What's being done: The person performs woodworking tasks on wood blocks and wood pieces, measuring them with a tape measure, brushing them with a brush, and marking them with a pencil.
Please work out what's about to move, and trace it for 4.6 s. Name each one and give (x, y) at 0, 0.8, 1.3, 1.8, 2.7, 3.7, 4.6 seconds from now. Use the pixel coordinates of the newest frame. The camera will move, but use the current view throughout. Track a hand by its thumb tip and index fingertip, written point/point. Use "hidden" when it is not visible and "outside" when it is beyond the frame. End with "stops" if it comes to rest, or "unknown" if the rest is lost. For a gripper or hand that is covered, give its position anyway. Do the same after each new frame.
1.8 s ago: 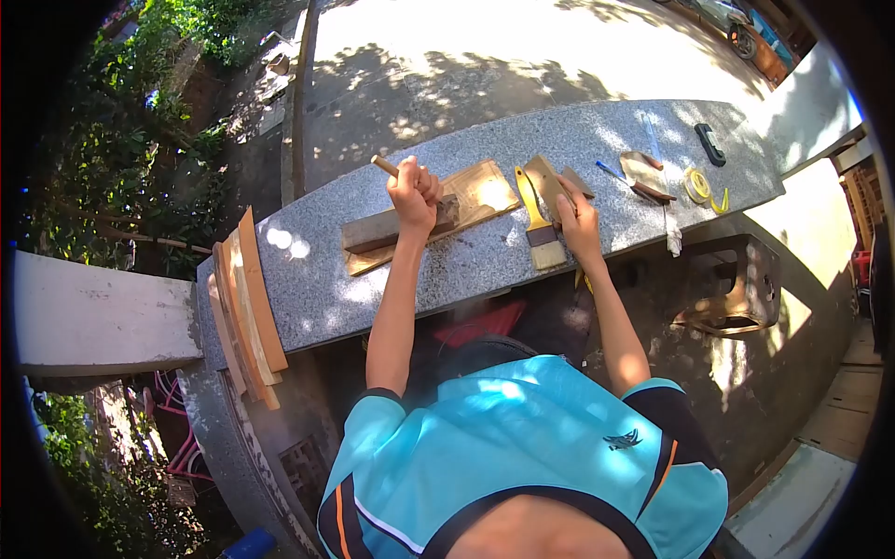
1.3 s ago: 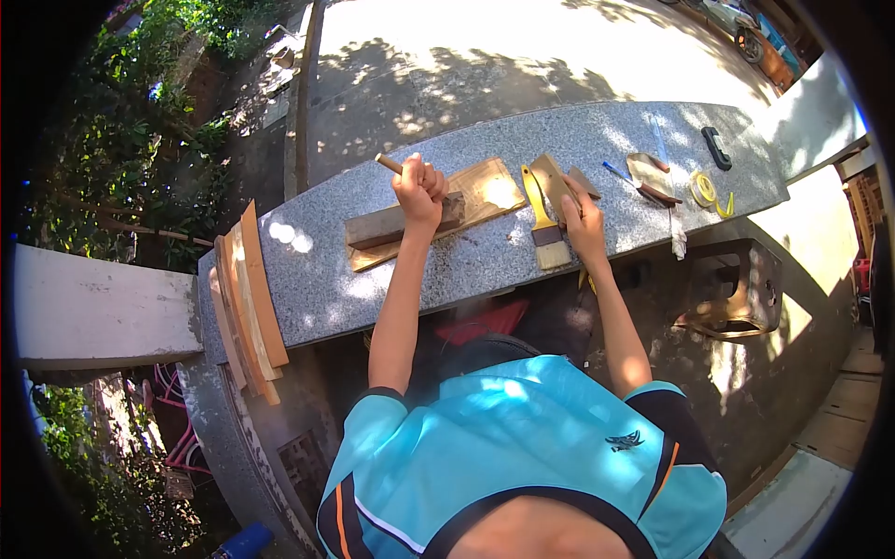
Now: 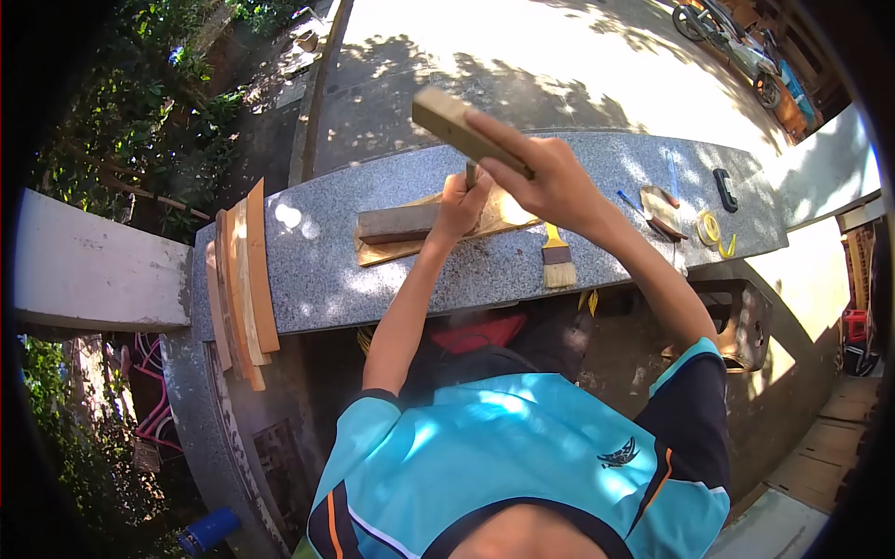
thin metal chisel: (470, 179) (448, 174) (431, 181) (428, 185) (468, 174) (469, 176) (454, 166)
short tan wood block: (475, 136) (563, 141) (565, 193) (566, 193) (565, 189) (513, 91) (558, 111)
left hand: (490, 177)/(476, 198) (464, 162)/(453, 187) (446, 164)/(442, 189) (442, 166)/(438, 191) (489, 168)/(468, 187) (490, 169)/(473, 189) (472, 158)/(458, 178)
right hand: (498, 149)/(487, 98) (561, 165)/(573, 131) (574, 202)/(572, 186) (575, 201)/(575, 184) (571, 200)/(571, 184) (504, 126)/(511, 71) (563, 149)/(565, 112)

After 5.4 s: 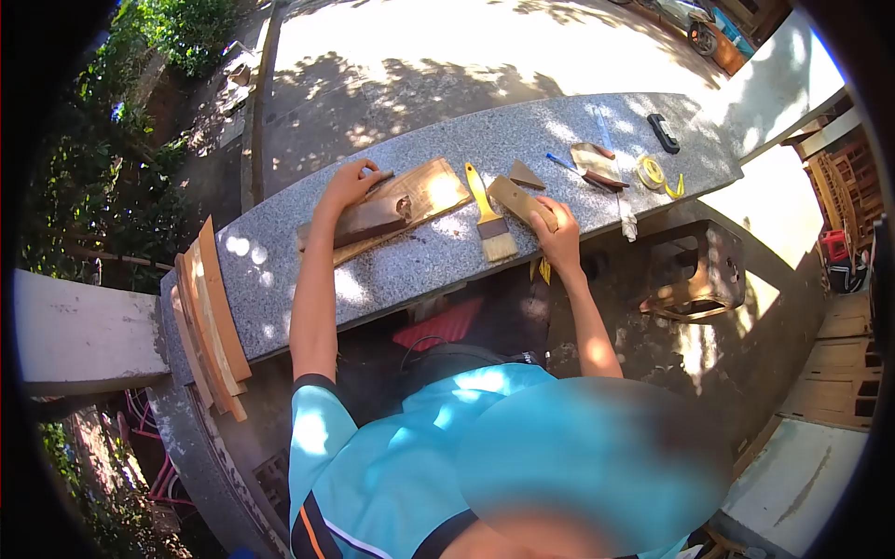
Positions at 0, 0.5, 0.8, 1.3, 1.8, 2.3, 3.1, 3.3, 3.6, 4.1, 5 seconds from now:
short tan wood block: (523, 204) (518, 207) (502, 219) (514, 213) stops
yellow-handled paintbrush: (488, 215) (488, 215) (488, 215) (488, 215) (488, 215) (488, 215) (474, 191) (475, 154) (487, 177) (437, 215) (446, 206)
left hand: (377, 175)/(375, 171) (428, 369)/(429, 340) (431, 418)/(438, 363) (437, 409)/(449, 385) (436, 407)/(448, 389) (439, 402)/(459, 390) (387, 233)/(379, 189) (405, 222)/(401, 197) (404, 208)/(401, 207) (386, 239)/(370, 199) (393, 233)/(394, 210)
right hand: (534, 216)/(540, 200) (519, 227)/(533, 201) (510, 257)/(517, 239) (508, 364)/(495, 363) (481, 364)/(472, 365) (478, 371)/(475, 368) (456, 198)/(461, 181) (448, 145)/(440, 140) (459, 174)/(460, 162) (419, 222)/(414, 211) (424, 218)/(422, 213)

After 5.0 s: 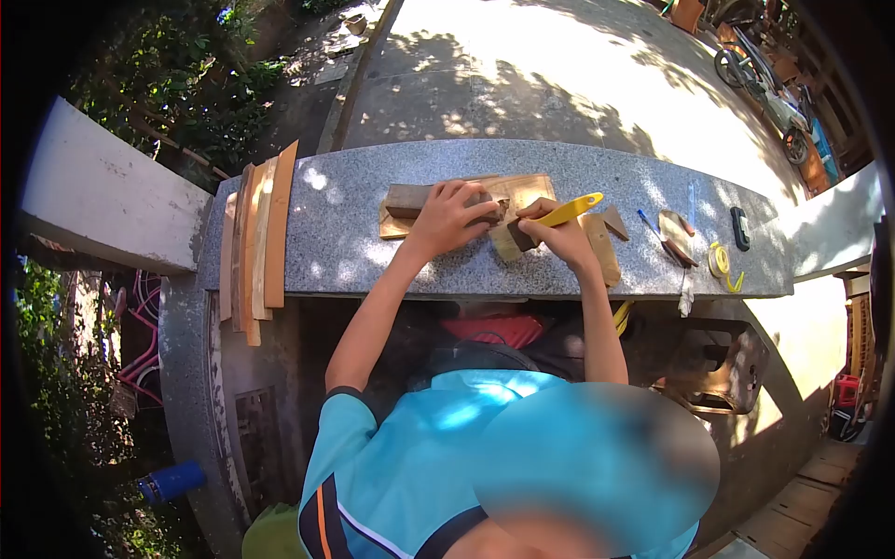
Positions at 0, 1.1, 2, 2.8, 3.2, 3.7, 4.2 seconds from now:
dark brown wood block: (443, 201) (473, 157) (448, 159) (430, 159) (436, 165) (340, 175) (318, 181)
yellow-handled paintbrush: (543, 222) (529, 141) (507, 127) (497, 249) (503, 186) (568, 231) (522, 251)
left hand: (485, 227)/(496, 207) (476, 161)/(462, 103) (433, 96)/(464, 98) (440, 121)/(459, 115) (429, 158)/(454, 162) (372, 180)/(343, 179) (466, 174)/(463, 165)
right hand: (522, 225)/(521, 220) (506, 142)/(490, 131) (488, 139)/(476, 134) (489, 256)/(479, 253) (484, 184)/(478, 186) (543, 234)/(539, 224) (505, 256)/(499, 243)

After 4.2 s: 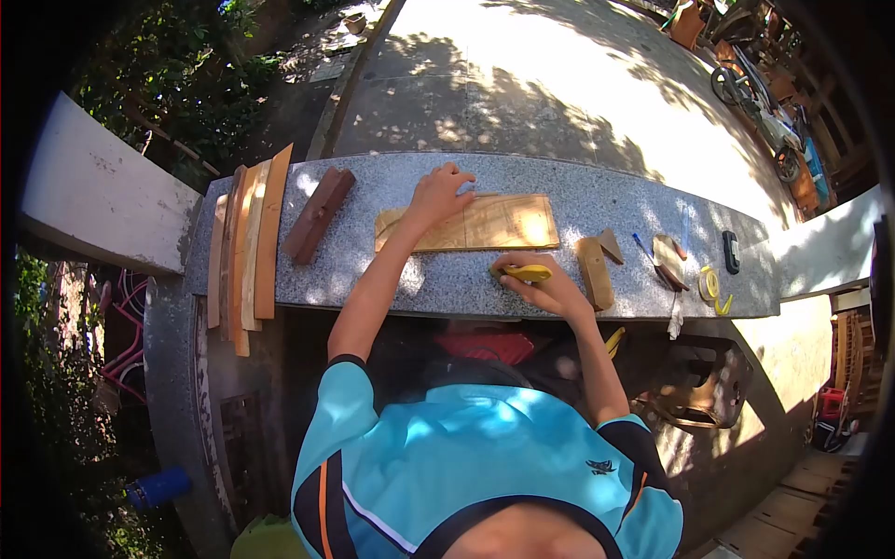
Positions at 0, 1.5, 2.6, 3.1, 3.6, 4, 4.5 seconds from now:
thin metal chisel: hidden (420, 44) (398, 50) (251, 199) (202, 377) (282, 298) (311, 273)
flat light wood plank: (468, 224) (449, 149) (449, 148) (376, 221) (271, 265) (389, 273) (419, 275)
yellow-handled paintbrush: (520, 274) (558, 189) (554, 165) (501, 286) (494, 251) (531, 261) (567, 162)
left hand: (466, 191)/(463, 182) (439, 41)/(426, 46) (434, 85)/(406, 59) (289, 192)/(285, 190) (171, 353)/(175, 338) (280, 273)/(284, 267) (327, 270)/(325, 271)
right hand: (504, 280)/(498, 267) (540, 167)/(527, 171) (525, 156)/(521, 147) (483, 295)/(473, 278) (491, 267)/(481, 255) (531, 281)/(519, 271) (555, 164)/(553, 157)

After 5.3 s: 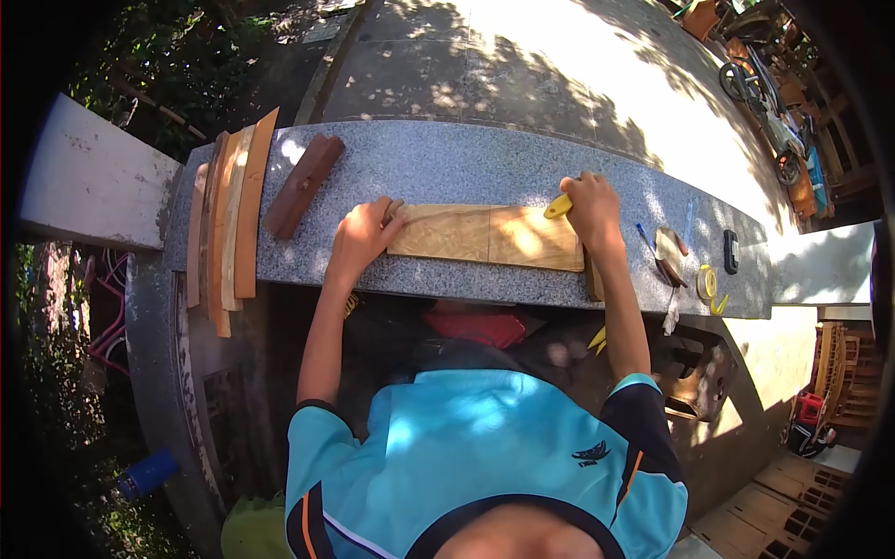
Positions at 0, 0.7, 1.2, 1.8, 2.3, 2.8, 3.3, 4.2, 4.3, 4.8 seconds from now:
thin metal chisel: (387, 214) (369, 203) (364, 163) (352, 156) stops
flat light wood plank: (484, 235) (469, 194) (476, 193) (476, 193) (460, 190) (473, 194) stops
yellow-handled paintbrush: (565, 205) (418, 186) (432, 160) (409, 169) (425, 246) (437, 197) (557, 199) (554, 163) (540, 163) (327, 175)
left hand: (410, 224)/(389, 212) (390, 241)/(378, 181) (370, 171)/(375, 154) (419, 193)/(427, 167) (438, 235)/(443, 222) (458, 189)/(467, 199) (565, 196)/(561, 182) (566, 167)/(565, 149) (565, 158)/(562, 143) (338, 170)/(335, 164)
right hand: (575, 195)/(569, 186) (404, 201)/(398, 194) (413, 166)/(411, 167) (411, 189)/(409, 163) (508, 201)/(520, 158) (524, 181)/(527, 161) (566, 165)/(568, 147) (587, 168)/(569, 155) (607, 176)/(584, 161) (578, 166)/(564, 166)

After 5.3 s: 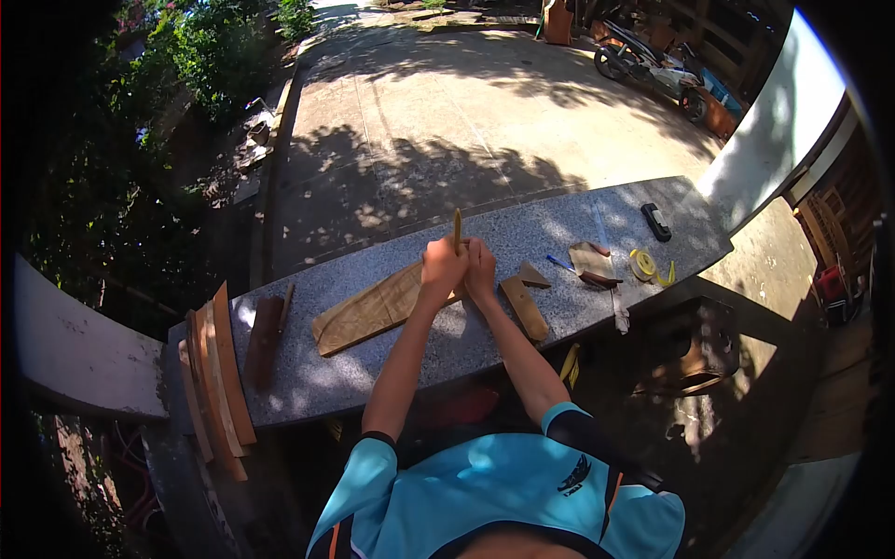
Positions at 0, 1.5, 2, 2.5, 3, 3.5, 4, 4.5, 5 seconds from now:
flat light wood plank: (389, 305) (390, 304) (356, 290) (403, 301) stops
yellow-handled paintbrush: (457, 243) (468, 321) (464, 211) (471, 231) (479, 227) (442, 255) (452, 248) (485, 256) (414, 286)
left hand: (460, 247)/(460, 245) (397, 328)/(378, 288) (340, 349)/(323, 309) (410, 326)/(397, 290) (418, 321)/(402, 286) stops
right hand: (476, 239)/(461, 242) (454, 333)/(454, 314) (448, 223)/(451, 217) (451, 236)/(464, 232) (456, 228)/(468, 234) (430, 264)/(432, 264) (439, 252)/(435, 249) (472, 257)/(471, 258) (408, 300)/(410, 292)

